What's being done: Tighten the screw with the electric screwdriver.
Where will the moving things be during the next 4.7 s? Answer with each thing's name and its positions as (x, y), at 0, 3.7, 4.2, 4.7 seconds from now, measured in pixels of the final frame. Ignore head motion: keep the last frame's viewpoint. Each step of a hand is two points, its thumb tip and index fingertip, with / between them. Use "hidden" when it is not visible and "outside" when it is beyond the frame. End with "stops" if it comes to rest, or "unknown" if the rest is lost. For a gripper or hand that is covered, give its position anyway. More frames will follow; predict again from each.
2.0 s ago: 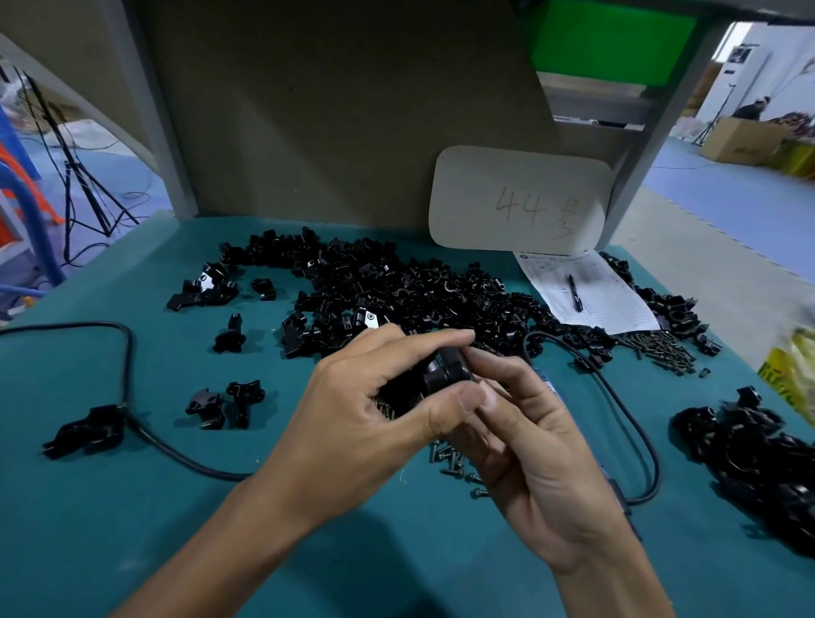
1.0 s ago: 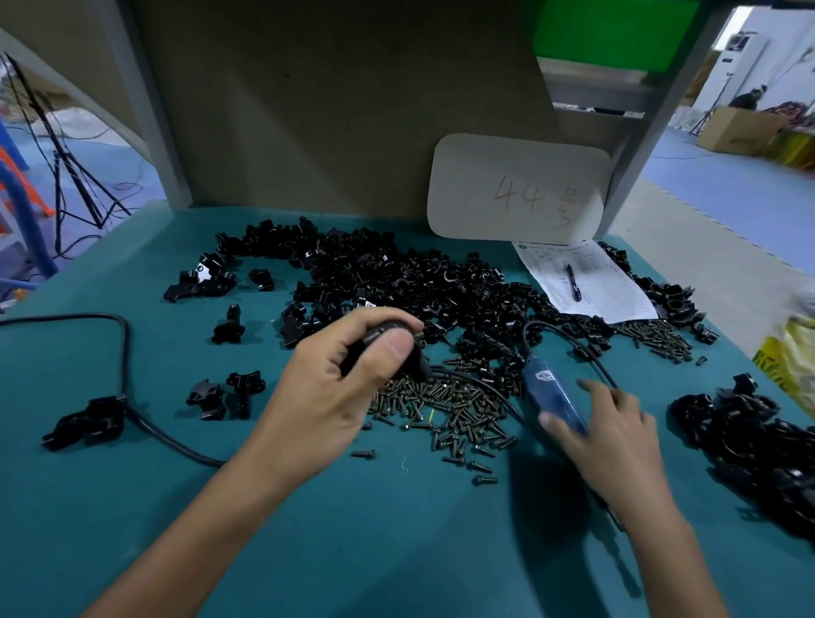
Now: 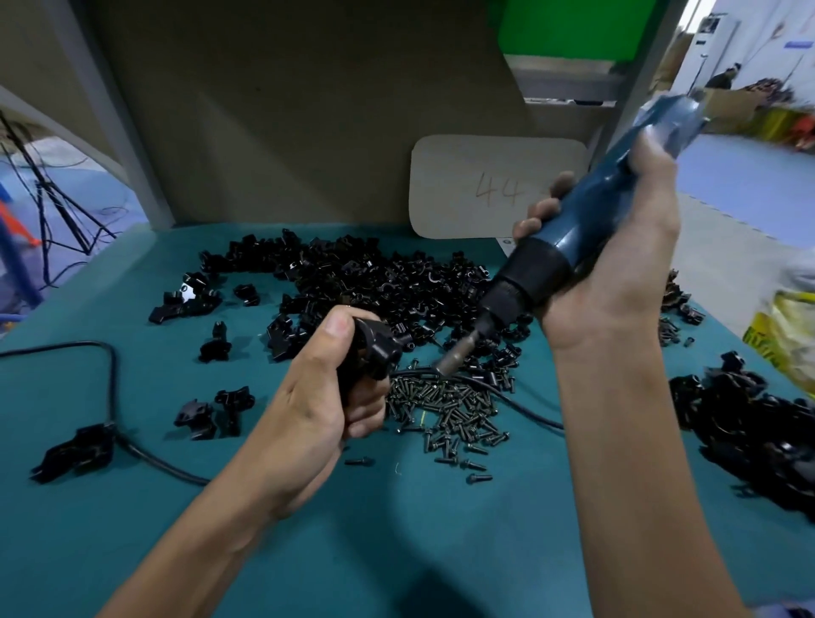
black plastic clamp assembly: (369, 350) (367, 414) (348, 349) (373, 345)
blue electric screwdriver: (583, 223) hidden (547, 411) (549, 439)
left hand: (344, 312)/(384, 351) (369, 358)/(382, 420) (362, 331)/(362, 353) (401, 336)/(388, 336)

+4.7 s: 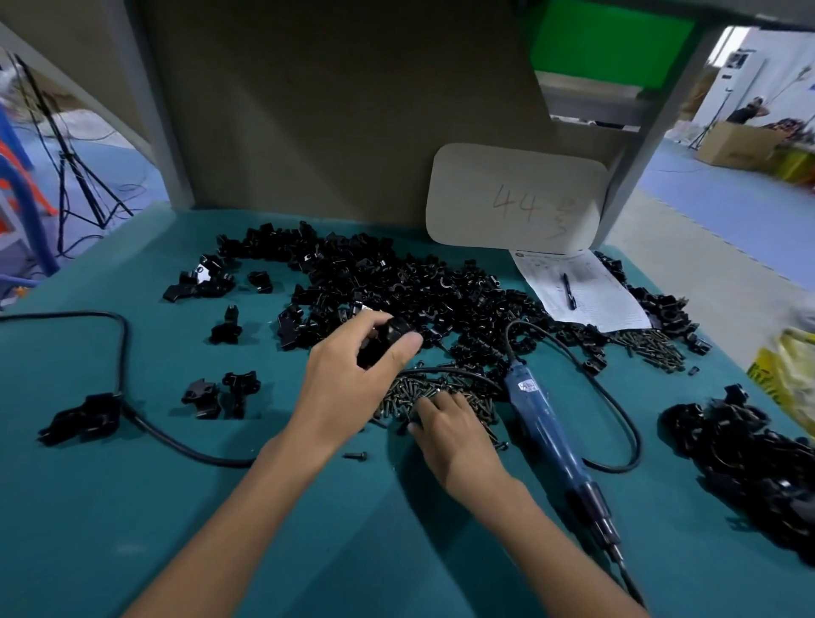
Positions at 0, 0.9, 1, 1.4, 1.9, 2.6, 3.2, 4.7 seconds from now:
black plastic clamp assembly: (386, 342) (378, 350) (380, 351) (393, 357) (403, 360) (402, 369) (405, 379) (402, 413)
blue electric screwdriver: (555, 441) (555, 441) (555, 441) (555, 441) (555, 441) (620, 324) (592, 282) (573, 301)
left hand: (415, 335)/(401, 334) (399, 357)/(388, 342) (399, 355)/(388, 343) (412, 365)/(396, 350) (423, 368)/(403, 349) (447, 382)/(426, 361) (435, 383)/(404, 391) (427, 418)/(395, 426)
right hand: (413, 416)/(418, 409) (432, 345)/(422, 332) (429, 343)/(415, 334) (425, 341)/(421, 355) (463, 328)/(464, 365) (674, 256)/(603, 271) (612, 213)/(606, 236) (576, 238)/(577, 254)

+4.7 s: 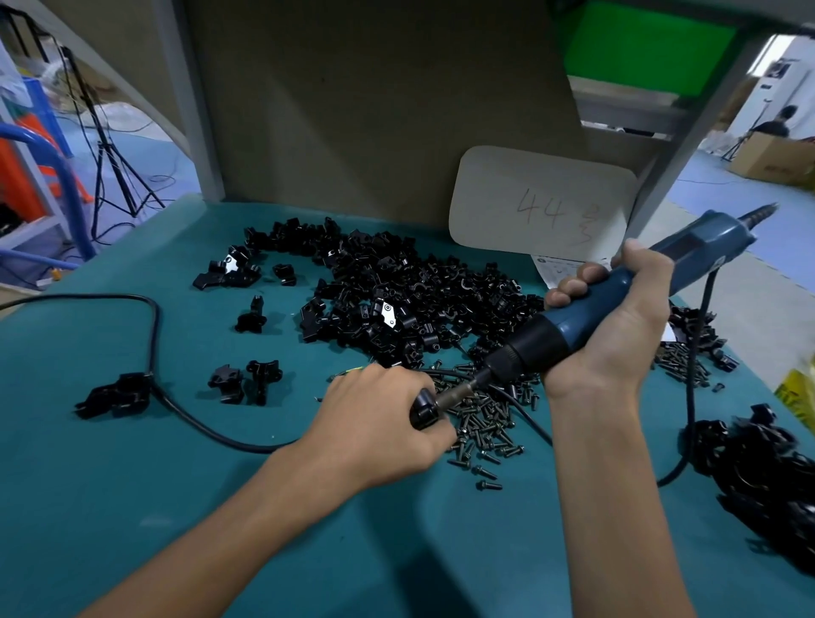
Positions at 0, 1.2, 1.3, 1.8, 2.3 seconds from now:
black plastic clamp assembly: (423, 409) (409, 431) (411, 433) (391, 428) (520, 420)
blue electric screwdriver: (601, 307) (557, 338) (559, 337) (536, 409) (529, 382)
left hand: (447, 415)/(416, 421) (431, 446)/(400, 439) (438, 456)/(399, 449) (426, 459)/(408, 439) (528, 449)/(524, 399)
right hand: (608, 244)/(607, 261) (559, 284)/(565, 296) (563, 281)/(567, 297) (500, 415)/(521, 389) (521, 433)/(509, 407)

